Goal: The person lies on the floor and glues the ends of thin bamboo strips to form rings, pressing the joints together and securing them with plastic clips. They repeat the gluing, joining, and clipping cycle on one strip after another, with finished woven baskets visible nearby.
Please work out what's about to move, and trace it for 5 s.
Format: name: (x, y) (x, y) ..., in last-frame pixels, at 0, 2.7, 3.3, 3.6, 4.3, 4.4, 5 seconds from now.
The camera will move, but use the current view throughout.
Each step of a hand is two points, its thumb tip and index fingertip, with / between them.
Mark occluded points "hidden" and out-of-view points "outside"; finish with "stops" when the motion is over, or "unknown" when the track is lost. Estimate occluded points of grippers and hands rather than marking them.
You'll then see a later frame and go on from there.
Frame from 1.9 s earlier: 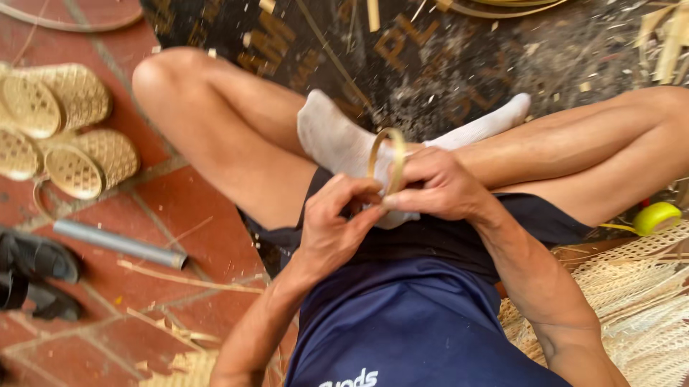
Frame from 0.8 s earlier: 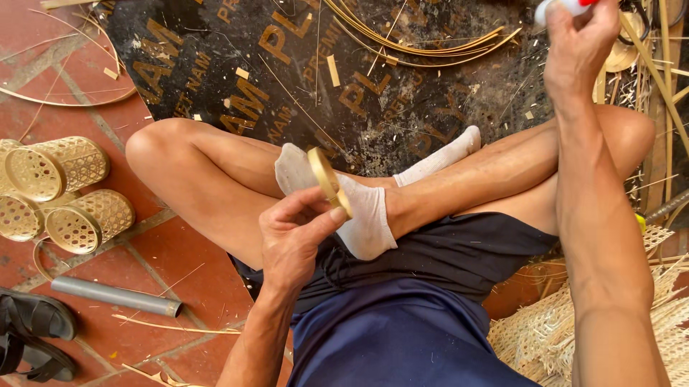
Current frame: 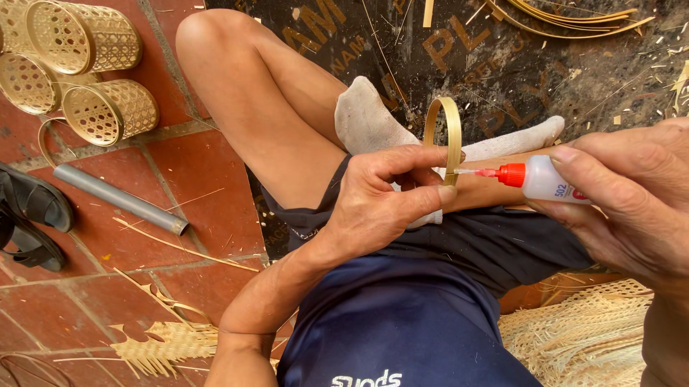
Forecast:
bamboo strip ring: (442, 142) (471, 91) (465, 142) (465, 150) (428, 205) (415, 185) (403, 173)
white glue bottle with red cap: (549, 178) outside stops
purple plastic clip: hidden hidden (496, 182) (491, 182) (416, 148) (390, 134) (377, 119)
left hand: (447, 191)/(454, 159) (468, 143)/(468, 116) (456, 191)/(478, 158) (460, 200)/(478, 156) (425, 182)/(431, 154) (408, 165)/(407, 139) (401, 144)/(392, 126)
right hand: (536, 194)/(554, 153) outside (527, 193)/(515, 160) (525, 196)/(516, 165) (423, 122)/(406, 138) (428, 113)/(411, 122) (409, 134)/(426, 136)

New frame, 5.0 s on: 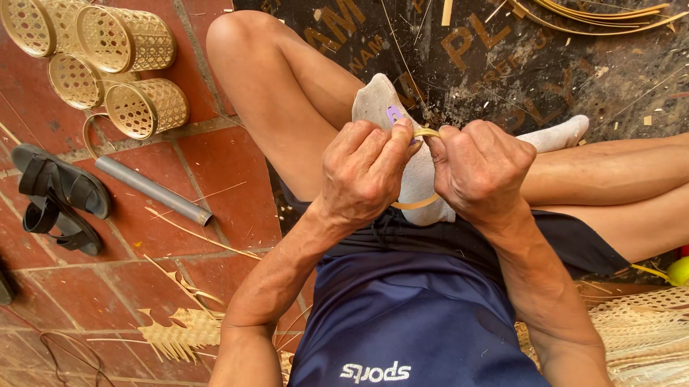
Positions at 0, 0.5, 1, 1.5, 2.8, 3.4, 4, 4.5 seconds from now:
bamboo strip ring: (420, 169) (423, 169) (419, 166) (438, 143) outside hidden hidden hidden
bamboo strip ring: hidden hidden hidden hidden hidden (532, 17) (453, 84) (415, 167)
purple plastic clip: (395, 115) (395, 112) (398, 103) (424, 119) hidden hidden hidden hidden
left hand: (419, 140)/(409, 122) (413, 138)/(405, 122) (417, 135)/(408, 113) (414, 117)/(411, 99) (386, 9)/outside (371, 15)/(381, 0) (317, 77)/(327, 62) (360, 150)/(365, 140)
right hand: (427, 131)/(443, 132) (479, 150)/(455, 176) (472, 159)/(455, 173) (445, 141)/(456, 101) outside (526, 21)/(535, 22) (563, 89)/(540, 80) (474, 151)/(465, 153)

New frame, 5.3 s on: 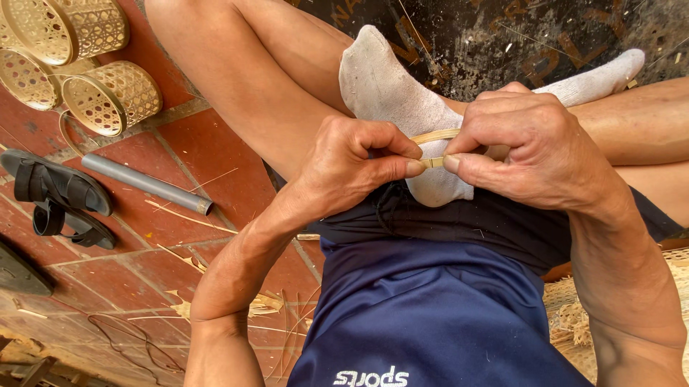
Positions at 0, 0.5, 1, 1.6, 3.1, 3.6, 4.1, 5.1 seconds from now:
bamboo strip ring: (433, 147) (433, 147) (446, 137) (472, 132) (388, 144) (388, 116) (418, 79) (422, 94)
white glue bottle with red cap: outside outside outside outside outside outside (644, 43) (565, 131)
left hand: (417, 163)/(417, 153) (417, 165)/(414, 154) (430, 180)/(428, 162) (460, 196)/(458, 176) (389, 186)/(387, 155) (387, 155)/(379, 122) (428, 141)/(424, 101) (434, 158)/(439, 109)
right hand: (452, 163)/(458, 157) (452, 155)/(453, 142) (456, 173)/(449, 170) (482, 167)/(471, 166) outside outside (601, 76)/outside (567, 141)/(542, 105)

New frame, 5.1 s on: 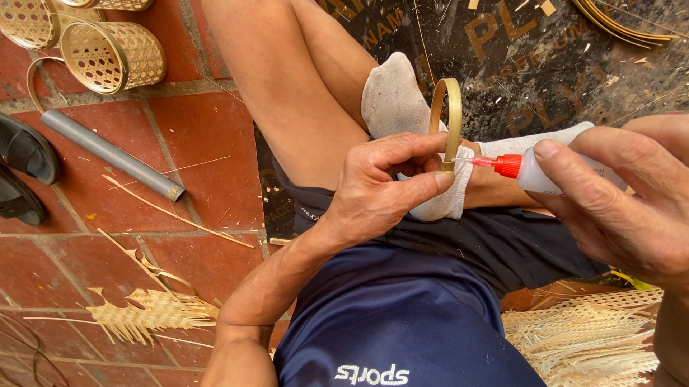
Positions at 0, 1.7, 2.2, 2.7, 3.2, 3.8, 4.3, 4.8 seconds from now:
bamboo strip ring: (446, 126) (356, 142) (325, 151) (381, 138) (415, 120) (432, 113) (444, 125) (449, 188)
white glue bottle with red cap: (554, 172) outside outside outside outside hidden hidden hidden
purple plastic clip: hidden hidden hidden hidden outside (449, 148) (473, 139) (455, 130)
left hand: (446, 179)/(456, 141) (347, 174)/(347, 148) (317, 182)/(318, 158) (371, 174)/(370, 155) (410, 165)/(412, 143) (424, 158)/(436, 128) (437, 165)/(443, 90) (456, 167)/(474, 142)
right hand: (549, 183)/(543, 149) outside unknown

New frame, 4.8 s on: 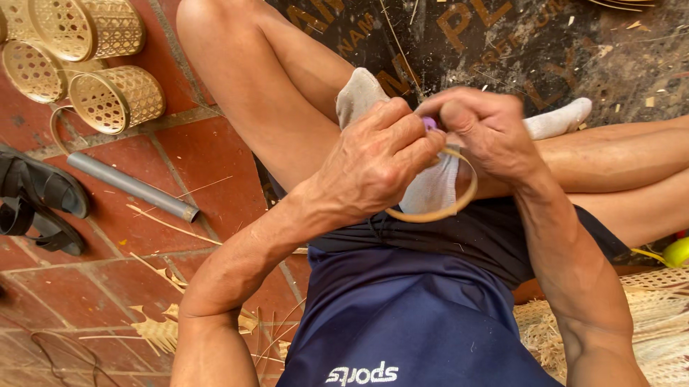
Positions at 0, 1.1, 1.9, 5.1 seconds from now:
bamboo strip ring: (431, 184) (408, 164) (411, 170) hidden
purple plastic clip: (430, 125) (391, 112) (408, 101) hidden
left hand: (431, 162)/(442, 136) (398, 133)/(400, 114) (407, 136)/(411, 113) outside
right hand: (446, 117)/(432, 124) (418, 133)/(421, 130) (470, 162)/(443, 190) outside

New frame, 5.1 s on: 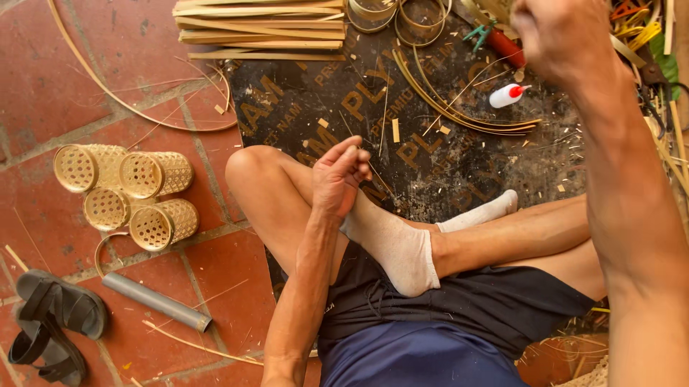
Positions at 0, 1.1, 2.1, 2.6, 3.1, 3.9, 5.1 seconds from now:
bamboo strip ring: hidden (434, 226) (405, 246) (409, 244) (413, 247) (421, 236) (398, 239)
left hand: (352, 145)/(359, 133) (321, 208)/(325, 200) (395, 257)/(397, 250) (402, 254)/(402, 247) (405, 259)/(397, 246) (422, 277)/(419, 260) (405, 274)/(401, 250)
right hand: (511, 7)/(512, 12) (488, 177)/(475, 179) (418, 255)/(415, 240) (419, 252)/(420, 243) (421, 256)/(419, 245) (433, 260)/(430, 262) (403, 270)/(409, 270)

